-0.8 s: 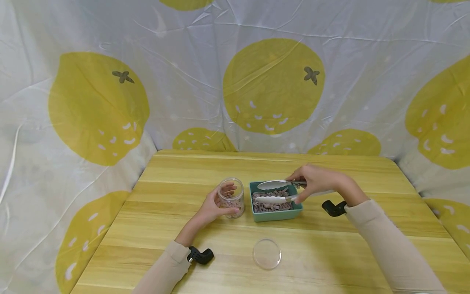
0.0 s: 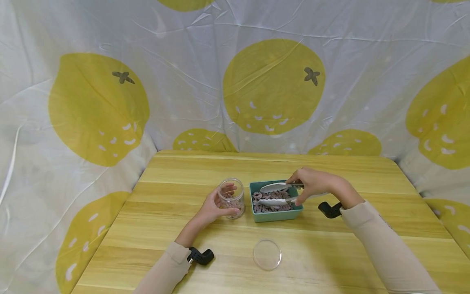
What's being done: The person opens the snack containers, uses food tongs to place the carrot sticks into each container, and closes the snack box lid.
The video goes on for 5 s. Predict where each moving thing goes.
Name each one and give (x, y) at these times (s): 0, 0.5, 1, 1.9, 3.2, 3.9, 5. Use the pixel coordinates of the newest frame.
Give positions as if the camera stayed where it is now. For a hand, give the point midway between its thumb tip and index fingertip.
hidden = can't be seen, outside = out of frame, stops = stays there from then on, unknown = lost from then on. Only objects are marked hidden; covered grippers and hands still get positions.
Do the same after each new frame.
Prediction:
metal tongs with white tips: (288, 193) (286, 192) (283, 193) (284, 188) (260, 178) (257, 182) (277, 181)
bunch of purple snack sticks: hidden hidden hidden (257, 188) (229, 177) (227, 185) hidden
right hand: (285, 194) (284, 194) (281, 195) (284, 191) (260, 181) (254, 185) (276, 184)

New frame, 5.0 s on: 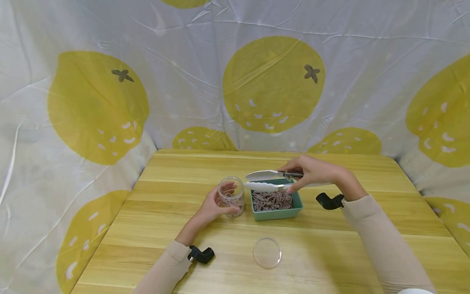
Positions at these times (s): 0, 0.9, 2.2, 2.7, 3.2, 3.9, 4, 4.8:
metal tongs with white tips: (278, 180) (288, 192) (289, 192) stops
right hand: (277, 182) (286, 193) (287, 192) stops

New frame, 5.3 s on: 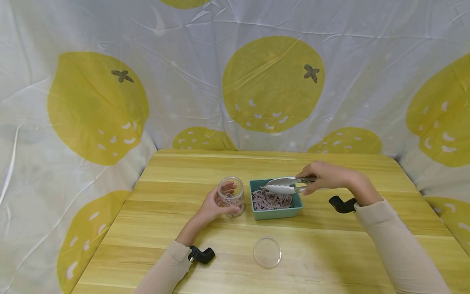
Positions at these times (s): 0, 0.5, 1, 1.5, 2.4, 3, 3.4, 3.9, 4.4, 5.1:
metal tongs with white tips: (294, 185) (292, 178) (273, 173) (260, 178) (260, 180) (284, 180) (297, 191) (293, 193) (291, 195) (288, 196)
bunch of purple snack sticks: (264, 187) (259, 179) (237, 175) (227, 183) hidden hidden hidden hidden hidden hidden
right hand: (294, 187) (294, 180) (274, 174) (260, 179) (260, 181) (283, 182) (296, 192) (293, 194) (289, 194) (287, 197)

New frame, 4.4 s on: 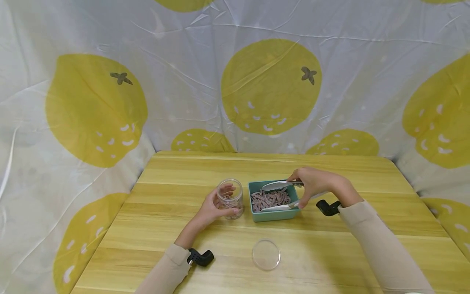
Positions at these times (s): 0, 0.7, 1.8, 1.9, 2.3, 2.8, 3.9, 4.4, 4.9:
right hand: (287, 195) (285, 197) (282, 197) (282, 198) (283, 199) (285, 196) (293, 207) (284, 202) (284, 202)

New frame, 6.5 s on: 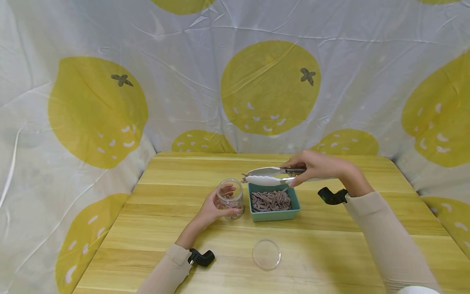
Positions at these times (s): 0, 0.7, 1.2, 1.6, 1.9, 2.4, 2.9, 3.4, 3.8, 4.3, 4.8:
metal tongs with white tips: (280, 176) (259, 180) (256, 182) (261, 176) (272, 175) (284, 187) (287, 195) stops
bunch of purple snack sticks: (245, 177) (226, 186) hidden hidden hidden hidden hidden hidden hidden hidden hidden
right hand: (279, 177) (257, 181) (254, 182) (260, 178) (270, 177) (283, 190) (284, 196) stops

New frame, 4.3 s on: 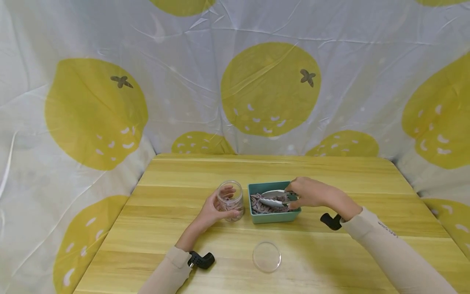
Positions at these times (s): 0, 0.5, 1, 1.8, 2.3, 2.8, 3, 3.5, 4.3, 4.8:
metal tongs with white tips: (286, 199) (286, 198) (291, 193) (296, 184) (285, 178) (266, 178) (261, 181) (257, 181) (255, 182) (268, 175)
bunch of purple snack sticks: (261, 198) (259, 197) (260, 193) (260, 183) (247, 178) (231, 183) (228, 186) (227, 189) hidden hidden
right hand: (282, 201) (284, 200) (288, 194) (295, 185) (285, 180) (265, 180) (259, 183) (253, 184) (251, 183) (267, 176)

